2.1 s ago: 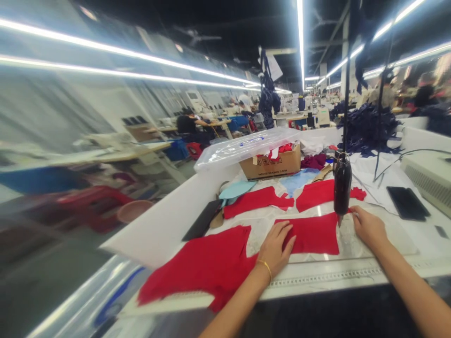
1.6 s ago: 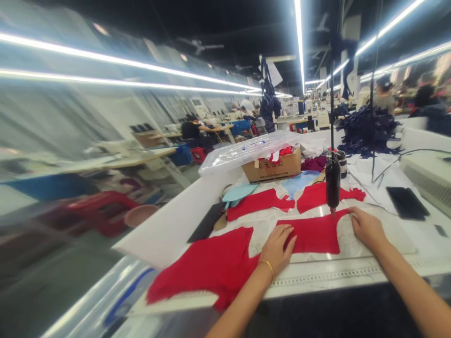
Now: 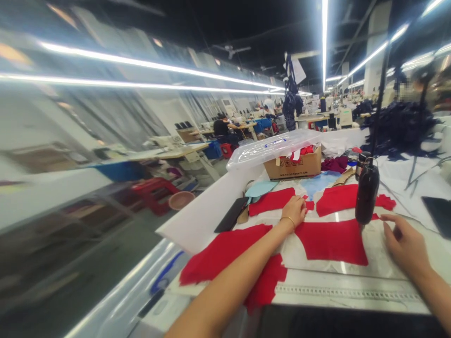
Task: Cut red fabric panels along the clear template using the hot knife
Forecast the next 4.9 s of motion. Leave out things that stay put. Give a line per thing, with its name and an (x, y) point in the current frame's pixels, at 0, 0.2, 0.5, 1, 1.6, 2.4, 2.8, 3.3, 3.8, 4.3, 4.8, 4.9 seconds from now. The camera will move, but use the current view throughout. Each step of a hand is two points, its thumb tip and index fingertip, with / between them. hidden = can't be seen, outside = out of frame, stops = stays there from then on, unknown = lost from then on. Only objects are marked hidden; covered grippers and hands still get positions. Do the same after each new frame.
black hot knife: (366, 192) (366, 192) (366, 192) (366, 192) (366, 192) (366, 192) (366, 192) (366, 192) (366, 192) (366, 192) (346, 182) (348, 181)
sheer red fabric panel: (273, 201) (273, 201) (273, 201) (273, 201) (274, 202) (315, 263) (326, 262) (333, 249) (337, 242) (328, 237) (326, 233) (326, 233)
left hand: (310, 208)/(308, 200) (310, 209)/(308, 201) (312, 208)/(311, 201) (313, 207)/(313, 200) (309, 215)/(306, 200) (294, 258)/(296, 266) (319, 245)/(315, 248) (316, 233)/(311, 236) (323, 226)/(324, 225) (345, 247)/(350, 234) stops
right hand: (385, 224)/(380, 218) (374, 231)/(367, 227) (331, 230)/(325, 230) (319, 206)/(314, 203) (314, 205)/(313, 208) (387, 249)/(396, 264) (373, 227)/(387, 238) (371, 218)/(376, 223) (373, 215)/(375, 219) (371, 199)/(370, 198) (329, 198)/(341, 184) (332, 194)/(342, 185)

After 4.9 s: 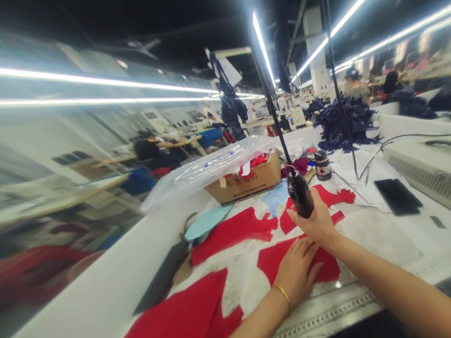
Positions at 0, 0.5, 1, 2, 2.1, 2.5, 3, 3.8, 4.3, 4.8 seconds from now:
black hot knife: (300, 193) (344, 168) (347, 170) stops
left hand: (318, 262)/(323, 244) (344, 259)/(342, 232) (354, 241)/(344, 219) (356, 238)/(342, 217) (357, 238)/(342, 217) (357, 238)/(345, 216) stops
right hand: (289, 210)/(299, 196) (331, 180)/(343, 176) (332, 179)/(347, 175) (331, 180)/(346, 176) stops

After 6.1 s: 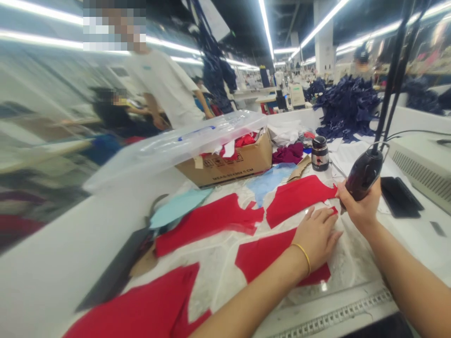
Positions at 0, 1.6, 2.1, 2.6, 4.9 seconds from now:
black hot knife: (364, 174) (361, 225) (368, 223) (306, 249) hidden
left hand: (341, 231)/(340, 217) (317, 264)/(317, 237) (281, 269)/(300, 243) (237, 301)/(268, 274) (253, 298)/(274, 276)
right hand: (335, 183)/(353, 180) (317, 244)/(329, 214) (323, 238)/(339, 220) (259, 272)/(276, 250) unknown

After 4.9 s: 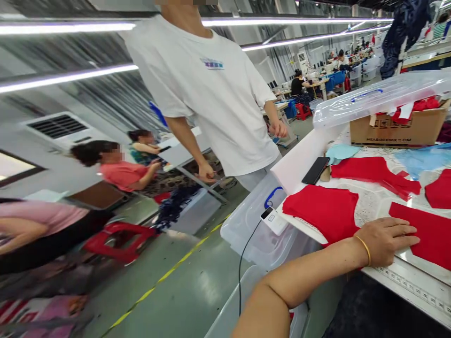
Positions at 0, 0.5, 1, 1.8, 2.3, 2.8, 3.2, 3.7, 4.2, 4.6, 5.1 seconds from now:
left hand: (395, 240)/(415, 240) (396, 237)/(415, 238) (389, 242)/(415, 239) (386, 233)/(419, 239) (387, 232)/(418, 238) (387, 231)/(419, 238) (387, 232)/(418, 239) (394, 247)/(421, 244) stops

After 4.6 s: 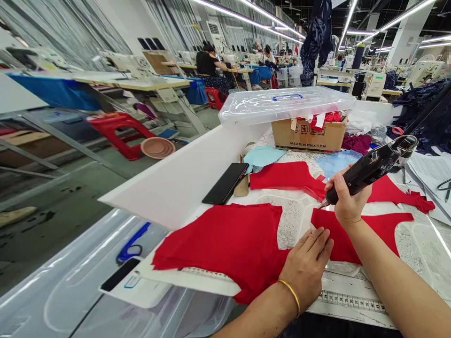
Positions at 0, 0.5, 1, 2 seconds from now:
black hot knife: (370, 169) (361, 169) (360, 182) (383, 203)
left hand: (318, 261)/(333, 242) (319, 261)/(333, 243) (317, 260)/(333, 242) (321, 285)/(340, 266)
right hand: (334, 171)/(349, 170) (327, 171)/(339, 173) (325, 184)/(332, 190) (348, 200)/(345, 208)

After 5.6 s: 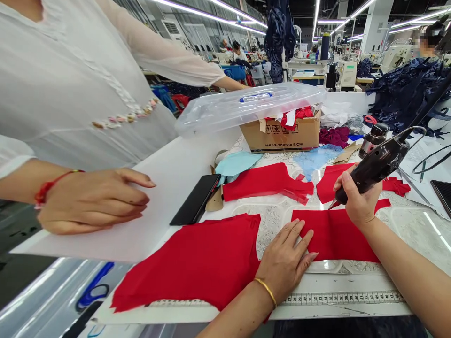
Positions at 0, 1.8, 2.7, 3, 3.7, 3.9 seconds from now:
black hot knife: (372, 169) hidden (431, 162) (436, 161) (433, 158) (432, 156)
left hand: (313, 251)/(312, 233) (358, 249)/(366, 236) (354, 247)/(369, 235) (353, 246)/(367, 235) (309, 213)/(310, 211) (318, 219)/(305, 221)

